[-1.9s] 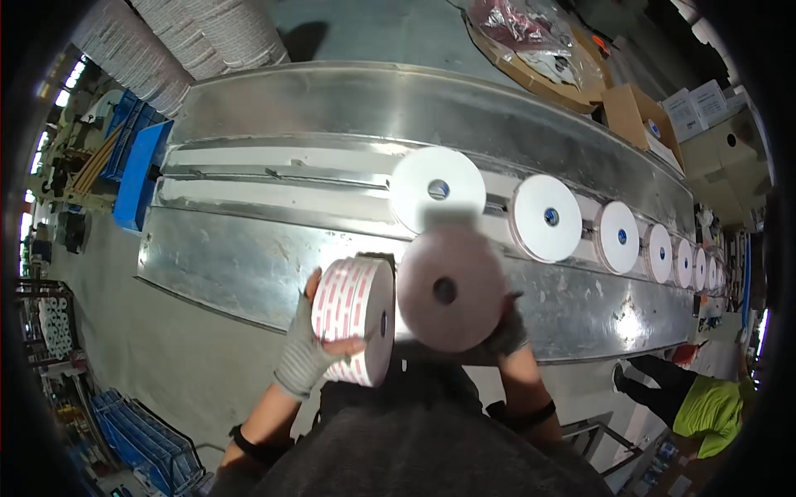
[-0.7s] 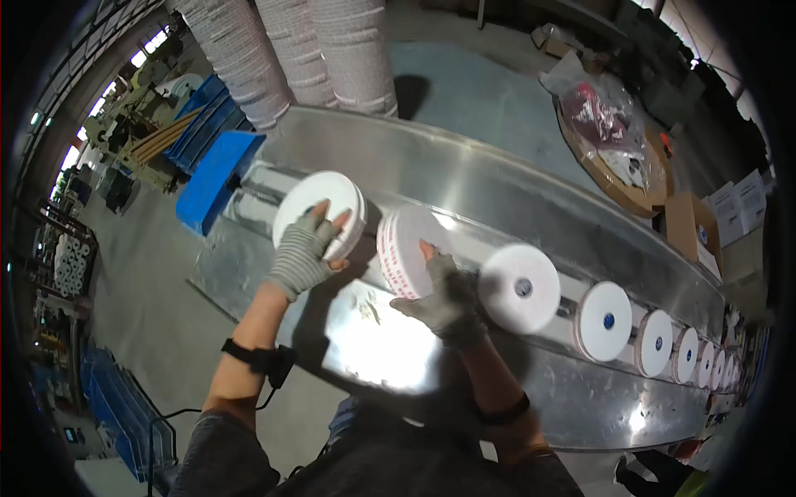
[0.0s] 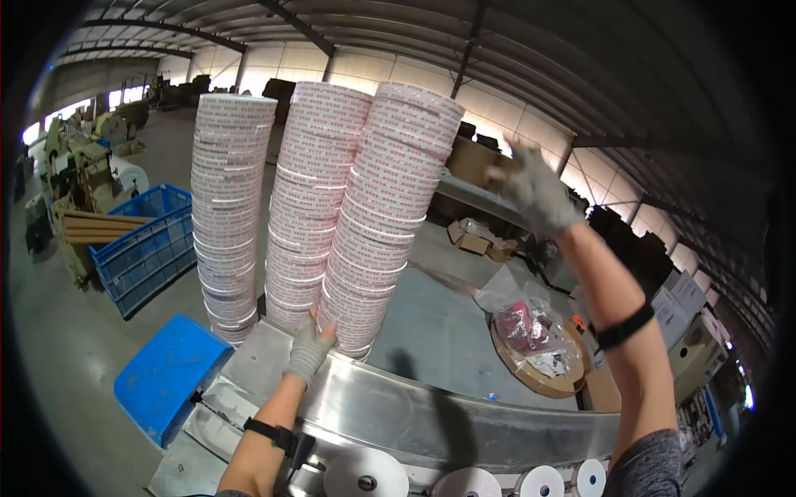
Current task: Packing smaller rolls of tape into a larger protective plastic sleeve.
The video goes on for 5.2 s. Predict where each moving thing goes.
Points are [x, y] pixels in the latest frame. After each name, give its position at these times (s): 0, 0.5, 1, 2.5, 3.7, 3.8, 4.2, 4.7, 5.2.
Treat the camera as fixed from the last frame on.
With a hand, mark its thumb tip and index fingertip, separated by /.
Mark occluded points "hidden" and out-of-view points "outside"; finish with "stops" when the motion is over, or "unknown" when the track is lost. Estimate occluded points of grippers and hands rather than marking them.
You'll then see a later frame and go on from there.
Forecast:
tall stack of red-printed tape rolls: [383, 217] [381, 233] [480, 283] outside outside stops
short stack of tape rolls: hidden hidden hidden hidden [633, 472] [630, 470] [573, 467] [569, 474] [511, 491]
left hand: [332, 329]/[312, 309] [314, 299]/[312, 304] [314, 304]/[324, 309] outside outside/[643, 461] [640, 496]/[639, 453] [590, 473]/[561, 458] [572, 483]/[552, 464] [522, 486]/[491, 480]
right hand: [472, 176]/[500, 141] [421, 100]/[441, 97] [641, 204]/[629, 203] outside [638, 486]/[632, 478] [637, 480]/[630, 473] outside/[602, 487] [586, 495]/[588, 465] outside/[532, 489]

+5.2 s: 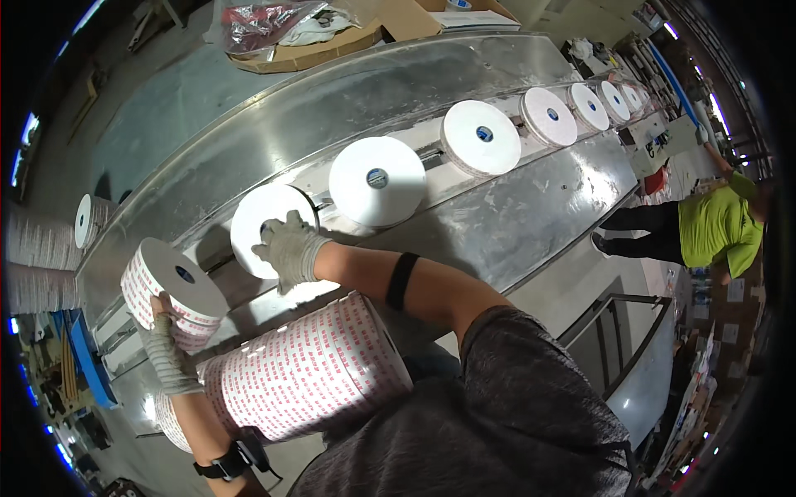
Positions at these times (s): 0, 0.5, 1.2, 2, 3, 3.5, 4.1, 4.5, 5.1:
tall stack of red-printed tape rolls: [289, 373] [289, 373] [289, 373] [400, 312] [457, 285] [350, 352] stops
short stack of tape rolls: [174, 294] [176, 286] [182, 288] [217, 285] hidden hidden hidden hidden hidden
short stack of tape rolls: hidden hidden hidden hidden hidden [483, 230] [519, 221] [437, 189] [302, 197]
short stack of tape rolls: hidden hidden hidden hidden hidden hidden hidden [504, 245] [483, 281]
left hand: [151, 299]/[156, 290] [148, 295]/[151, 274] [167, 329]/[156, 300] [224, 344]/[202, 313] [441, 354]/[413, 265] [433, 325]/[418, 234] [522, 265]/[489, 153] [468, 220]/[416, 137] [310, 205]/[281, 161]
right hand: [283, 292]/[259, 246] [226, 247]/[219, 233] [388, 268]/[382, 218] [499, 303]/[516, 250] [488, 311]/[506, 242] [514, 246]/[506, 247] [518, 257]/[540, 211] [482, 298]/[505, 248] [416, 205]/[395, 141]

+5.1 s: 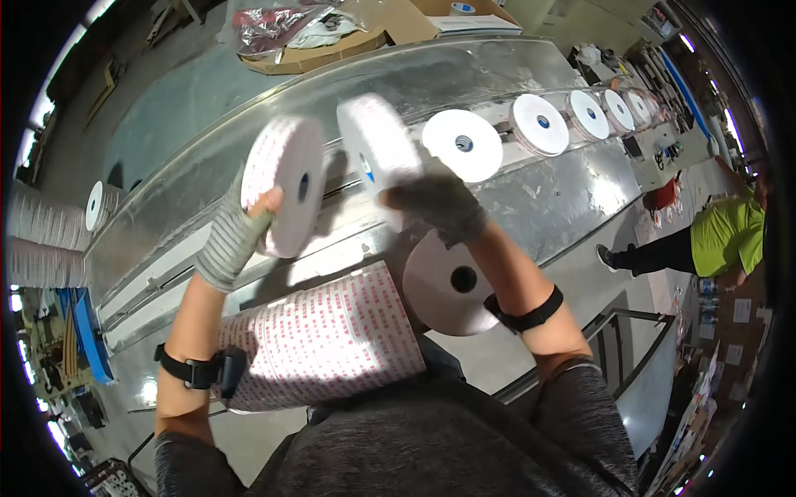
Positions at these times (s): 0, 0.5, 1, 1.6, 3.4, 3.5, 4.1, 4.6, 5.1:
tall stack of red-printed tape rolls: [317, 342] [317, 342] [317, 342] [317, 342] [320, 334] [316, 333] [273, 346] [279, 356] [279, 356]
short stack of tape rolls: [284, 186] [282, 212] hidden hidden hidden hidden hidden hidden hidden
short stack of tape rolls: [455, 281] [455, 281] [488, 192] [163, 231] hidden hidden hidden hidden hidden
short stack of tape rolls: hidden hidden hidden hidden hidden hidden [422, 221] [231, 221] [215, 225]
left hand: [286, 193]/[270, 154] [283, 268]/[286, 223] [408, 284]/[403, 162] [148, 234]/[159, 218] [333, 368]/[306, 284] [333, 364]/[300, 282] [331, 372]/[297, 288] [231, 249]/[205, 193] [214, 236]/[196, 214]
right hand: [381, 197]/[374, 138] [446, 277]/[446, 225] [500, 230]/[488, 186] [288, 258]/[267, 199] [385, 361]/[409, 292] [376, 359]/[401, 282] [466, 232]/[452, 229] [292, 242]/[283, 224] [231, 263]/[264, 204]

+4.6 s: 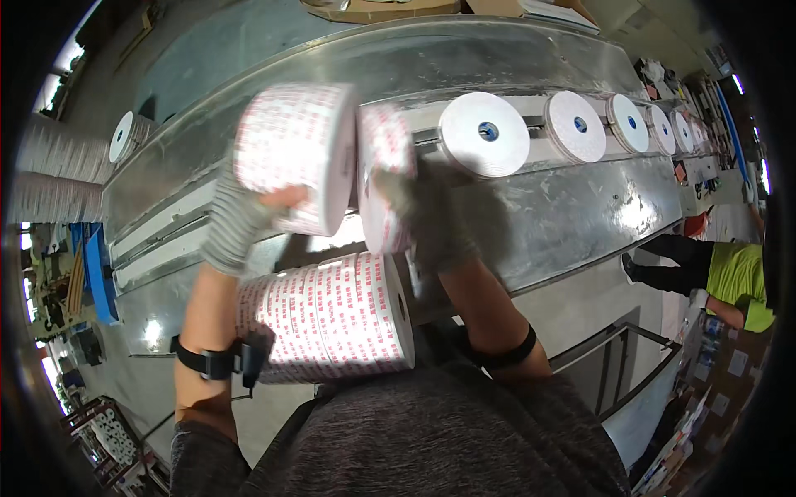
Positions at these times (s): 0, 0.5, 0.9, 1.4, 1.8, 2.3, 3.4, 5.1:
tall stack of red-printed tape rolls: [323, 319] [323, 319] [323, 319] [323, 319] [323, 319] [323, 319] [323, 319] [288, 318]
short stack of tape rolls: [296, 158] [265, 164] [219, 205] [226, 164] [181, 247] [260, 208] hidden hidden
left hand: [302, 189]/[271, 121] [270, 173]/[248, 148] [203, 197]/[208, 182] [197, 192]/[208, 175] [157, 251]/[158, 237] [306, 361]/[267, 246] [367, 295]/[314, 165] [344, 328]/[319, 261]
right hand: [371, 192]/[368, 168] [281, 208]/[325, 148] [305, 221]/[291, 159] [251, 198]/[250, 140] [297, 240]/[271, 192] [416, 261]/[429, 210] [396, 210]/[393, 172] [435, 271]/[431, 250]

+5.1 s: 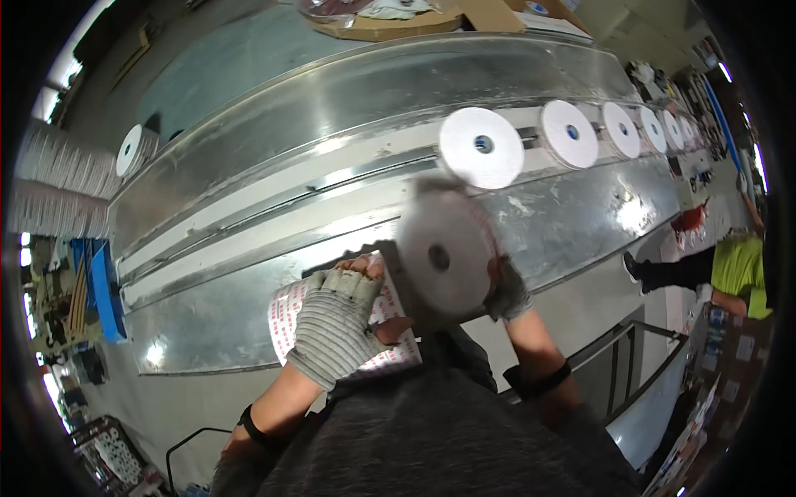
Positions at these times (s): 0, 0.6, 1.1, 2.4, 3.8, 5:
tall stack of red-printed tape rolls: [346, 317] [326, 298] [316, 309] [238, 321] hidden hidden
tall stack of red-printed tape rolls: [68, 162] [68, 162] [68, 162] [68, 162] [68, 162] [54, 150]
left hand: [402, 322]/[376, 258] [368, 320]/[324, 252] [366, 349]/[321, 277] [268, 332]/[217, 300] [197, 277]/[194, 258] [98, 186]/[109, 179]
right hand: [476, 264]/[467, 246] [374, 323]/[376, 258] [338, 222]/[332, 177] [308, 292]/[307, 261] [198, 223]/[195, 193] unknown

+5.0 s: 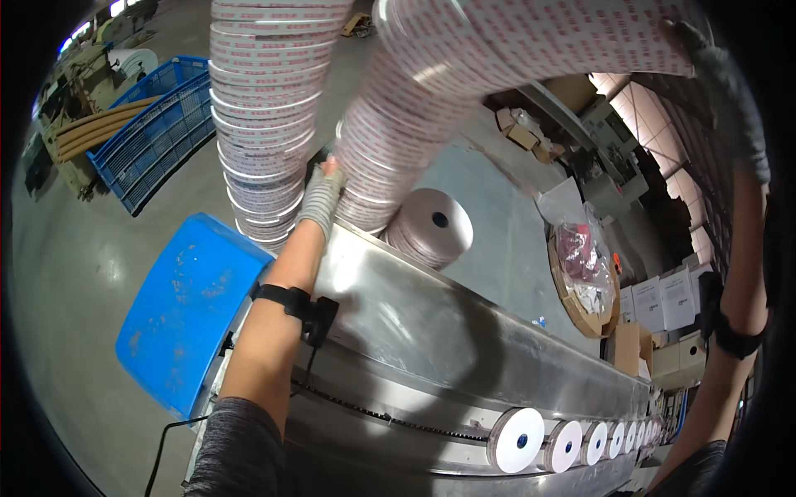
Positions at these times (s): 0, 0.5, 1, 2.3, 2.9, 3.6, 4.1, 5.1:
tall stack of red-printed tape rolls: [460, 56] [498, 94] [614, 423] outside outside outside outside outside
short stack of tape rolls: hidden hidden hidden [555, 457] [532, 441] [481, 431] [462, 480] [575, 474]
left hand: [332, 157]/[335, 164] [347, 29]/[356, 42] unknown

